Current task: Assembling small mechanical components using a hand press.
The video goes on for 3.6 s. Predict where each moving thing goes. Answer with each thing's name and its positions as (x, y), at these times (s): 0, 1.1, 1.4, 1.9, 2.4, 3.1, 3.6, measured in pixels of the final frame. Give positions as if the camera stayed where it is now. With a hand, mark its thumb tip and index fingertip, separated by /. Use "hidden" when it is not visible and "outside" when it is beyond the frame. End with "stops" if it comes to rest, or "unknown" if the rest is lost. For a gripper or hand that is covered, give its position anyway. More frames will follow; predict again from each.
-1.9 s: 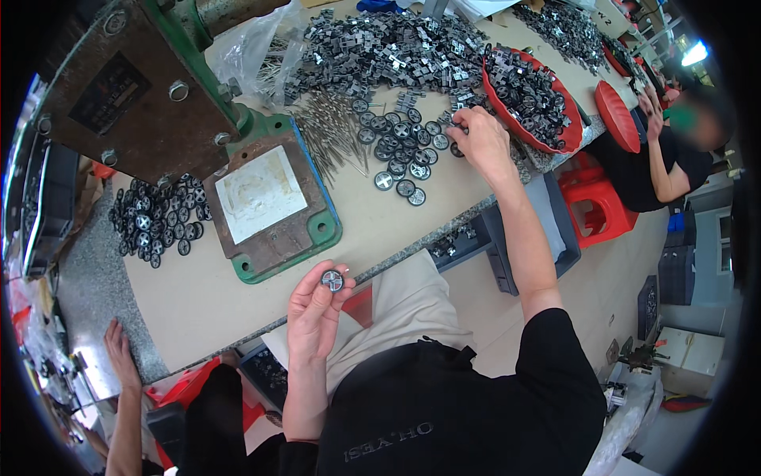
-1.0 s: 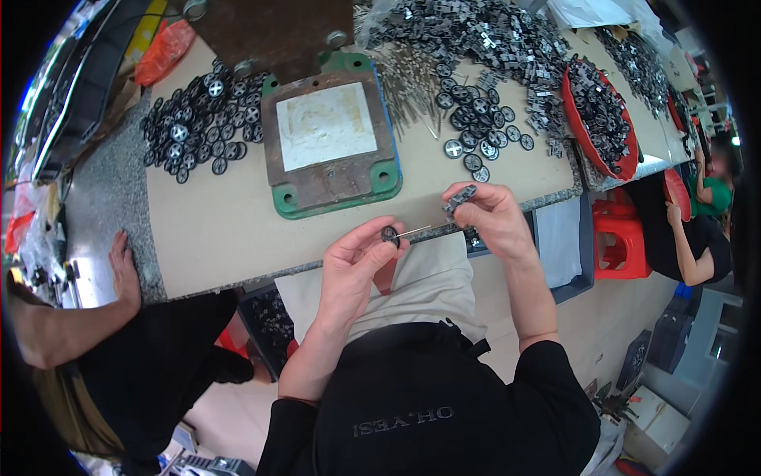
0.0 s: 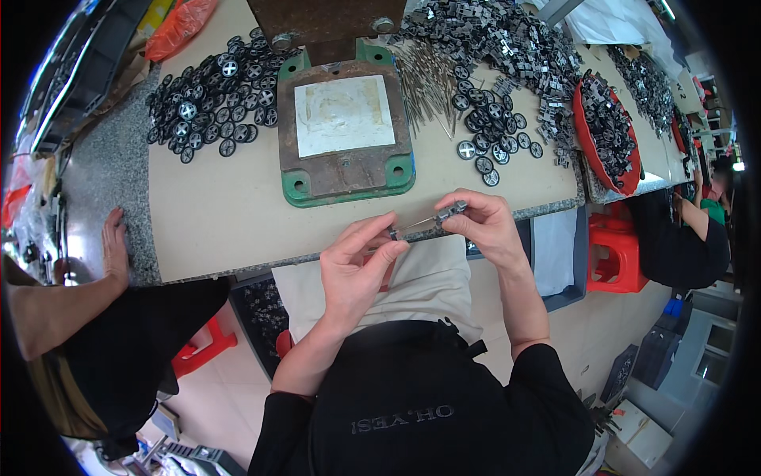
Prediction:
black wheel with steel axle: (394, 232) (393, 231) (386, 225) (366, 224) (372, 226) (375, 227) (365, 223)
grey metal bracket: (451, 212) (416, 225) (401, 221) (379, 224) (386, 222) (393, 224) (381, 218)
black spoked wheel: (466, 150) (466, 150) (466, 150) (465, 149) (424, 213) (417, 217) (405, 204)
left hand: (397, 246)/(390, 214) (397, 242)/(393, 214) (386, 233)/(386, 205) (372, 230)/(377, 215) (385, 233)/(382, 210) (388, 235)/(384, 211) (379, 226)/(374, 206)
right hand: (445, 222)/(437, 208) (413, 236)/(406, 223) (412, 236)/(403, 216) (470, 159)/(464, 134) (436, 218)/(415, 199) (428, 224)/(410, 204) (415, 216)/(408, 201)

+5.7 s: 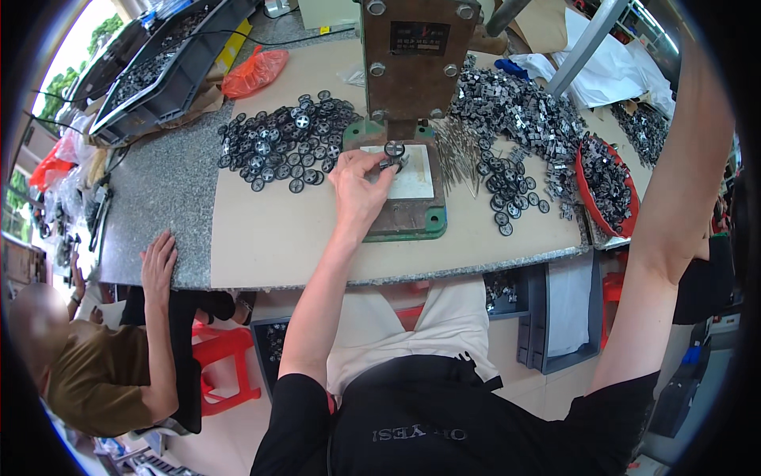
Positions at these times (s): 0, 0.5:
black wheel with steel axle: (394, 170) (416, 150)
grey metal bracket: (390, 162) (413, 144)
black spoked wheel: (395, 149) (418, 135)
left hand: (405, 159)/(396, 147) (421, 152)/(411, 139)

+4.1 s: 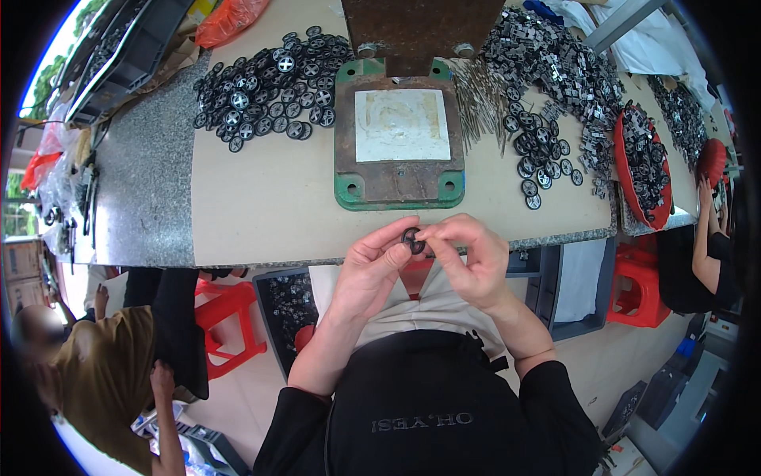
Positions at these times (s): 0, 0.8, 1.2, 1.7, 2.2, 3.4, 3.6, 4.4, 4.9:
black spoked wheel: (414, 240) (411, 241) (413, 244) (415, 247) (427, 254) (422, 246) (423, 244) (417, 244) (414, 247)
thin steel axle: hidden hidden hidden hidden (448, 250) (442, 239) (444, 240) (436, 241) (433, 246)
grey metal bracket: hidden hidden hidden hidden (537, 176) (470, 222) (472, 226) (460, 225) (458, 234)
right hand: (439, 239)/(439, 228) (572, 181)/(573, 169) (579, 147)/(579, 139) (548, 107)/(535, 88) (537, 191)/(525, 180) (468, 233)/(462, 218) (468, 237)/(463, 224) (455, 243)/(452, 226) (453, 246)/(454, 231)

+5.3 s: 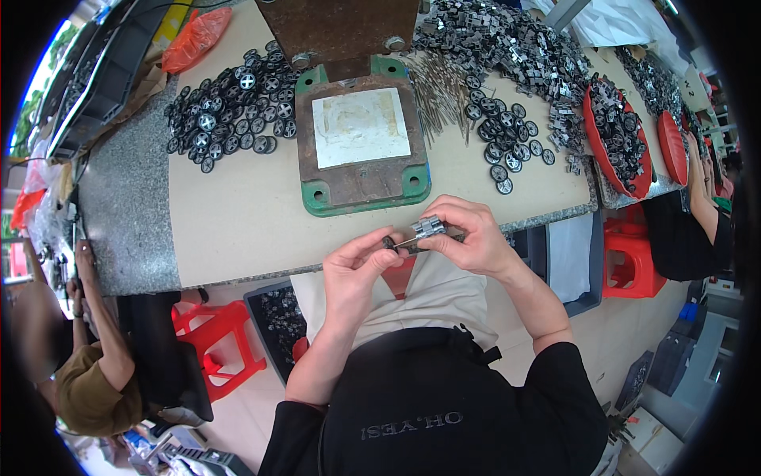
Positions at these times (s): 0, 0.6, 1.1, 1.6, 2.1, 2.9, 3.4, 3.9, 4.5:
black spoked wheel: (390, 243) (392, 239) (378, 241) (395, 246) (382, 248) (384, 250) (380, 244) (395, 250) (350, 229)
grey metal bracket: (428, 227) (407, 234) (392, 241) (408, 240) (396, 239) (397, 240) (395, 234) (409, 236) (363, 225)
black spoked wheel: (548, 156) (548, 156) (548, 156) (552, 164) (424, 234) (423, 234) (419, 227) (439, 220) (376, 215)
left hand: (396, 255)/(389, 229) (395, 251)/(387, 227) (383, 246)/(386, 231) (396, 247)/(402, 230) (396, 252)/(391, 232) (398, 256)/(393, 234) (395, 248)/(389, 225) (407, 248)/(402, 225) (360, 243)/(363, 221)
right hand: (424, 240)/(424, 228) (406, 247)/(405, 234) (446, 235)/(438, 214) (548, 170)/(551, 155) (423, 243)/(415, 222) (430, 245)/(421, 213) (422, 238)/(417, 218) (440, 233)/(434, 215) (378, 237)/(376, 222)

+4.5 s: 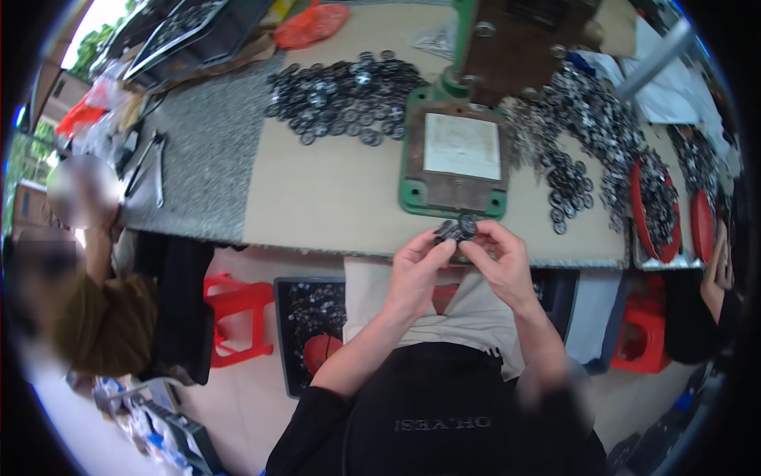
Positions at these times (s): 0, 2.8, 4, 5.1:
black spoked wheel: (442, 231) (460, 223) hidden hidden
grey metal bracket: (454, 231) (454, 209) hidden hidden
black spoked wheel: (468, 225) (445, 199) hidden hidden
left hand: (448, 245)/(454, 228) (453, 210)/(455, 199) (358, 180)/(364, 174) (387, 193)/(390, 176)
right hand: (464, 244)/(465, 232) (651, 176)/(641, 121) (661, 255)/(666, 250) (549, 179)/(553, 179)

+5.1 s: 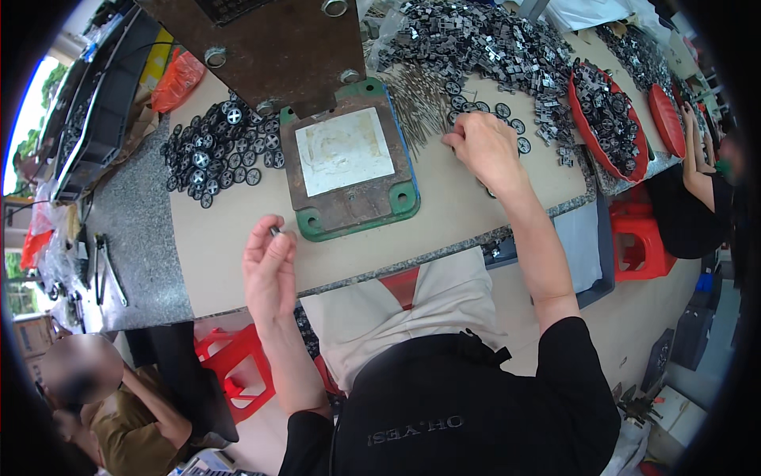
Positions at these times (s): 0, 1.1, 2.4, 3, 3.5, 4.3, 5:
black spoked wheel: (276, 232) (385, 261) (387, 253) (402, 256) (410, 249) (409, 255) (402, 253)
thin steel axle: hidden (401, 246) hidden (422, 253) (431, 243) (430, 250) (421, 250)
grey metal bracket: hidden hidden hidden (532, 140) (487, 217) (458, 233) (443, 238)
left hand: (275, 236)/(272, 216) (373, 271)/(379, 238) (383, 261)/(385, 235) (397, 261)/(399, 236) (411, 257)/(405, 230) (415, 266)/(407, 237) (410, 265)/(403, 239)
right hand: (457, 135)/(463, 133) (411, 237)/(408, 230) (404, 257)/(401, 242) (533, 145)/(546, 134) (490, 233)/(479, 207) (464, 244)/(452, 221) (446, 244)/(436, 224)

